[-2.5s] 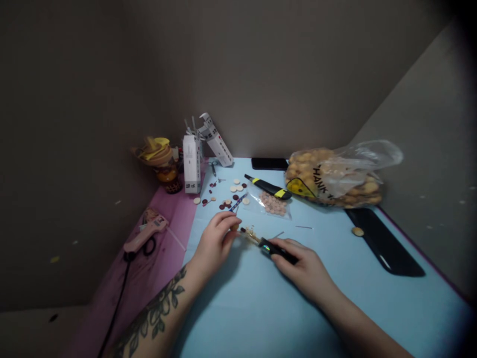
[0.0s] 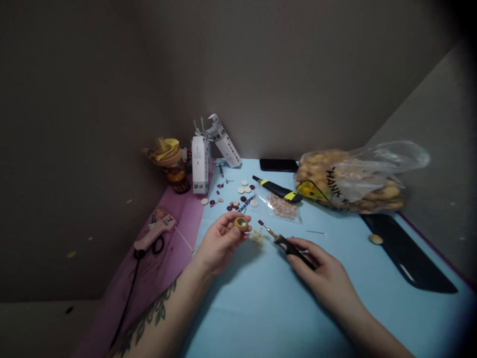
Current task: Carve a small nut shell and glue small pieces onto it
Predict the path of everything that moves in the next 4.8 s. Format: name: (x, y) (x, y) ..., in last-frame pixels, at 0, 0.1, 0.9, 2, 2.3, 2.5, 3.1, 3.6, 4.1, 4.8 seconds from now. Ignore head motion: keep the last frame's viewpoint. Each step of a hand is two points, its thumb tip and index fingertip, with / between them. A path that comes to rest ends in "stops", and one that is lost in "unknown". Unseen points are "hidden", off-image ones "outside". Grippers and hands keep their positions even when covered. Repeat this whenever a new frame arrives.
small hollow nut shell: (241, 225) (242, 227) (243, 236) (245, 242) (247, 247) (246, 246) (237, 226) (240, 227) (240, 235) (244, 235)
left hand: (242, 227)/(241, 218) (242, 229)/(242, 219) (238, 237)/(245, 226) (241, 250)/(243, 234) (244, 258)/(243, 241) (242, 254)/(241, 243) (231, 219)/(241, 219) (239, 226)/(238, 219) (242, 245)/(241, 228) (241, 233)/(244, 224)

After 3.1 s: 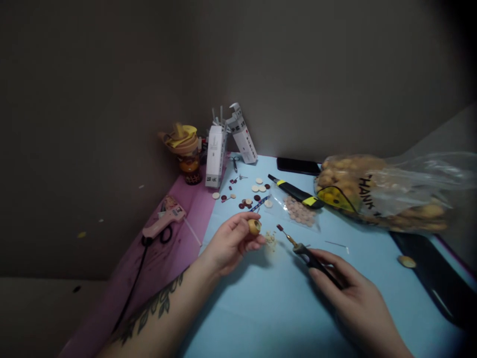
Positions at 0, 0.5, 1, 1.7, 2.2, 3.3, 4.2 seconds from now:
small hollow nut shell: (254, 227) (257, 228) (259, 238) (263, 238) (263, 239) (264, 243) (263, 236)
left hand: (250, 219)/(258, 219) (257, 227)/(254, 219) (262, 249)/(259, 229) (260, 236)/(262, 225) (262, 244)/(263, 229) (261, 243)/(263, 234) (272, 245)/(267, 231)

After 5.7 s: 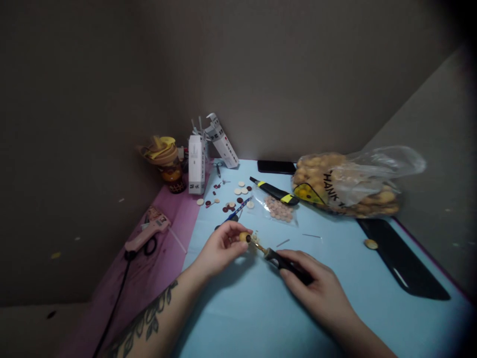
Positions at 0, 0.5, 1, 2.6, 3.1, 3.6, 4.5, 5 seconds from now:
small hollow nut shell: (244, 238) (235, 227) (229, 218) (240, 242) (231, 234) (258, 245) (236, 227) (236, 229)
black rotary carving tool: (285, 265) (294, 260) (290, 251) (253, 267) (246, 253) (268, 264) (283, 246) (283, 250)
left hand: (252, 243)/(249, 233) (240, 231)/(238, 221) (233, 221)/(230, 213) (238, 238)/(249, 236) (224, 234)/(238, 229) (252, 243)/(265, 242) (235, 229)/(237, 218) (235, 232)/(236, 217)
right hand: (284, 268)/(276, 256) (291, 266)/(286, 252) (285, 254)/(282, 242) unknown

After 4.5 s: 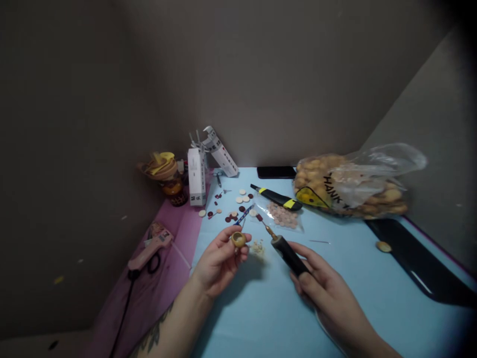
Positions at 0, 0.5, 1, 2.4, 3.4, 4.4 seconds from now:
small hollow nut shell: (238, 240) (239, 241) (230, 236) (246, 284) (233, 263) (187, 210)
black rotary carving tool: (289, 257) (290, 261) (298, 265) (332, 274) stops
black and yellow utility knife: (277, 198) (277, 198) (277, 198) (277, 198) (277, 198) (273, 180)
left hand: (237, 242)/(239, 230) (237, 245)/(238, 229) (228, 239)/(229, 226) (230, 276)/(256, 276) (225, 259)/(246, 260) (189, 211)/(187, 207)
right hand: (294, 269)/(285, 245) (293, 276)/(283, 254) (300, 275)/(290, 254) unknown

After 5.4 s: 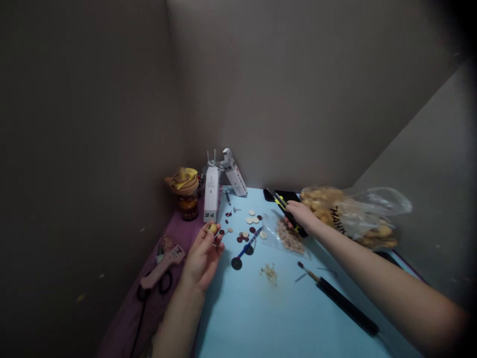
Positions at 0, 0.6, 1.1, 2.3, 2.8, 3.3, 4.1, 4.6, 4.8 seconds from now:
small hollow nut shell: (212, 229) (219, 232) (221, 234) (279, 282) (279, 281) stops
black and yellow utility knife: (286, 211) (262, 208) (273, 210) stops
left hand: (215, 229)/(213, 223) (223, 233)/(219, 228) (227, 237)/(221, 227) (280, 290)/(284, 274) (286, 287)/(281, 275) (288, 287)/(280, 262) (287, 287)/(281, 272) (288, 290)/(281, 269) (287, 289)/(278, 263)
right hand: (279, 210)/(279, 208) (261, 214)/(258, 210) (245, 224)/(244, 220) (284, 288)/(281, 271) (287, 289)/(281, 275) (291, 287)/(283, 278) (290, 287)/(284, 278) (291, 284)/(283, 275) (290, 284)/(282, 274)

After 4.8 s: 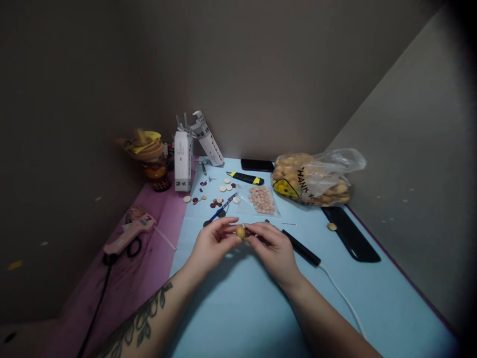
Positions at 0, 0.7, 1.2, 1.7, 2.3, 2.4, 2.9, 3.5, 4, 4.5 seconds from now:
small hollow nut shell: (241, 232) (243, 237) (238, 235) (242, 238) (238, 235) (238, 235) (238, 238) (229, 232) (218, 224) (219, 224)
small dark red disc: (247, 233) (246, 235) (245, 237) (246, 239) hidden hidden hidden (253, 238) (257, 232) (310, 220)
left hand: (244, 239)/(241, 220) (243, 237)/(250, 229) (246, 246)/(238, 231) (246, 236)/(242, 245) (246, 239)/(245, 233) (248, 241)/(245, 230) (247, 247)/(246, 232) (232, 232)/(235, 222) (217, 229)/(223, 212) (212, 218)/(225, 217)
right hand: (249, 236)/(242, 228) (248, 242)/(241, 231) (248, 241)/(241, 230) (246, 242)/(239, 234) (244, 244)/(238, 230) (246, 243)/(240, 231) (249, 247)/(242, 238) (257, 241)/(252, 233) (259, 236)/(258, 228) (306, 224)/(305, 223)

